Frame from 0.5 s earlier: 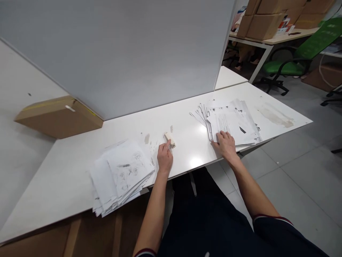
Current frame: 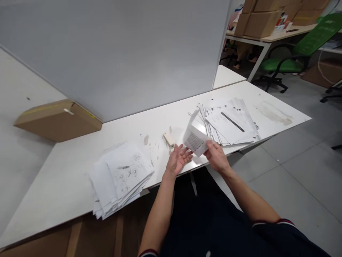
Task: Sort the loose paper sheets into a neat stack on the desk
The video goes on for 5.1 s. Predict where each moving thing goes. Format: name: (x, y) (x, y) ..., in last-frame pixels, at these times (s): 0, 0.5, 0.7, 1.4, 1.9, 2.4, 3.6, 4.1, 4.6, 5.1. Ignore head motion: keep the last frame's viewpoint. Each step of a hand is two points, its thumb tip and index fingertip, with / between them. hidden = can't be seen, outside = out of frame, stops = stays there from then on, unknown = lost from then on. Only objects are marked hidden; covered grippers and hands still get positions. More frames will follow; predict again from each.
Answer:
printed sheet with text and a black blot: (196, 137) (191, 151) (189, 152) (179, 156) hidden hidden hidden hidden hidden hidden
printed sheet with a table and black stripe: (230, 124) (229, 123) (229, 124) (193, 148) (186, 143) (182, 139) (194, 160) (193, 157) (179, 149) (132, 165)
left hand: (177, 144)/(183, 143) (183, 147)/(181, 143) (184, 148)/(182, 144) (178, 145)/(182, 143) (180, 146)/(180, 141) (171, 146)/(170, 141) (165, 149)/(167, 141) (166, 153)/(171, 143) unknown
right hand: (209, 140)/(200, 138) (221, 133)/(223, 128) (221, 134)/(222, 135) (208, 144)/(212, 150) (200, 141)/(199, 139) (196, 141)/(193, 139) (199, 154)/(200, 155) (198, 151)/(198, 152) (186, 143)/(183, 143) (160, 146)/(161, 146)

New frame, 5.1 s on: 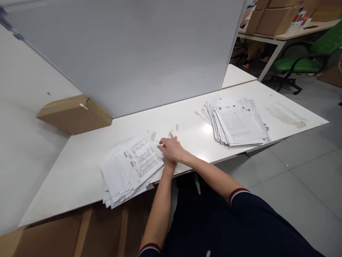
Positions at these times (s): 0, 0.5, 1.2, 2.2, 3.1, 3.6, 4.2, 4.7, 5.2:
printed sheet with lines of text: (238, 124) (235, 124) (205, 126) (192, 148) (185, 153) hidden hidden hidden hidden
white sheet with a faint printed table: hidden hidden (241, 124) (233, 124) (204, 145) (190, 146) (188, 135) (192, 140) (191, 147)
left hand: (176, 146)/(177, 139) (173, 148)/(175, 137) (179, 145)/(178, 138) (183, 145)/(183, 140) (179, 143)/(184, 142) (179, 144)/(181, 139) (179, 144)/(178, 138) (179, 148)/(173, 139) (184, 153)/(186, 151)
right hand: (167, 142)/(167, 143) (222, 130)/(228, 127) (221, 133)/(218, 136) (225, 126)/(229, 121) (212, 131)/(212, 136) (202, 138)/(201, 137) (202, 138)/(200, 137) (209, 134)/(206, 135) (212, 143)/(206, 146)

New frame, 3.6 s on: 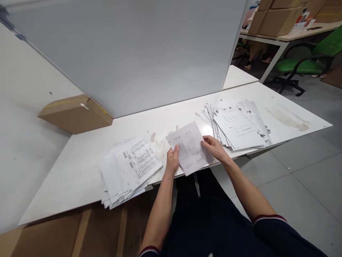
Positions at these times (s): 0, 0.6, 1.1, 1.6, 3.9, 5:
white sheet with a faint printed table: (189, 147) (188, 137) (191, 142) (190, 148) (136, 162) (136, 162)
white sheet with sparse handwriting: (237, 126) (237, 126) (237, 126) (237, 126) (237, 126) (216, 118)
left hand: (178, 145)/(180, 140) (178, 145)/(177, 139) (179, 149)/(172, 141) (183, 154)/(185, 152) unknown
right hand: (202, 140)/(201, 139) (201, 139)/(199, 138) (209, 136)/(205, 137) (211, 144)/(206, 147) (176, 139)/(176, 137) (225, 126)/(226, 130)

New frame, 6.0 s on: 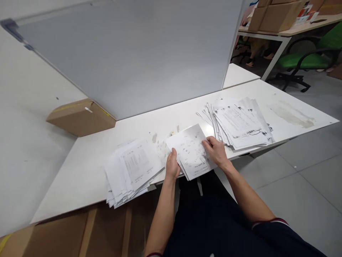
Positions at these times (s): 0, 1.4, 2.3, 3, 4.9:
white sheet with scattered scribbles: (192, 151) (187, 148) (188, 140) (206, 164) (140, 162)
left hand: (175, 148)/(181, 145) (178, 154)/(177, 149) (178, 150)/(178, 145) (174, 148)/(174, 142) (174, 149)/(172, 141)
right hand: (204, 142)/(205, 145) (201, 141)/(202, 144) (198, 142)/(195, 139) (213, 157)/(211, 157) (178, 140)/(177, 142)

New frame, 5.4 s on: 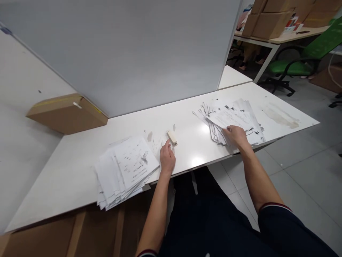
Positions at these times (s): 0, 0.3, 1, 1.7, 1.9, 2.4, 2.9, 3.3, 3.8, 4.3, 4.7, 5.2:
white sheets with faint pencil drawing: (231, 121) (231, 122) (195, 155) (192, 152) (191, 153) (190, 141) (190, 139) (189, 146) (200, 160) (197, 154) (196, 153) (164, 153)
left hand: (170, 149)/(169, 139) (169, 149)/(169, 140) (178, 146)/(180, 145) (177, 145)/(181, 144) (180, 147)/(181, 144) (179, 146)/(177, 140) (174, 145)/(166, 138) (181, 153)/(183, 151) (173, 149)/(172, 145) (169, 147)/(171, 140) (171, 150)/(175, 140) unknown

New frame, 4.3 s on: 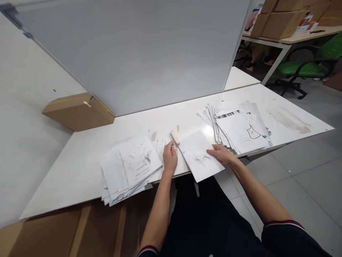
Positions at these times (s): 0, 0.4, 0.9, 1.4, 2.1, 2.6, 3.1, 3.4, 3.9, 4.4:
white sheets with faint pencil drawing: (200, 156) (199, 155) (167, 154) (131, 163) stops
white sheet with a black outline drawing: (245, 131) (245, 131) (245, 131) (245, 131) (242, 130) (225, 131) (220, 125) (198, 155) (192, 155) (184, 162)
white sheet with handwritten notes and doodles: hidden hidden hidden hidden hidden (252, 127) (252, 127) (252, 127) (244, 128) (204, 152)
right hand: (206, 151)/(206, 152) (204, 151)/(204, 152) (179, 143)/(176, 144) (168, 144)/(167, 144) (227, 133)/(228, 136) (233, 130)/(231, 132) (230, 135)/(228, 135) (217, 139)/(213, 144) (224, 129)/(222, 132) (213, 128)/(212, 133)

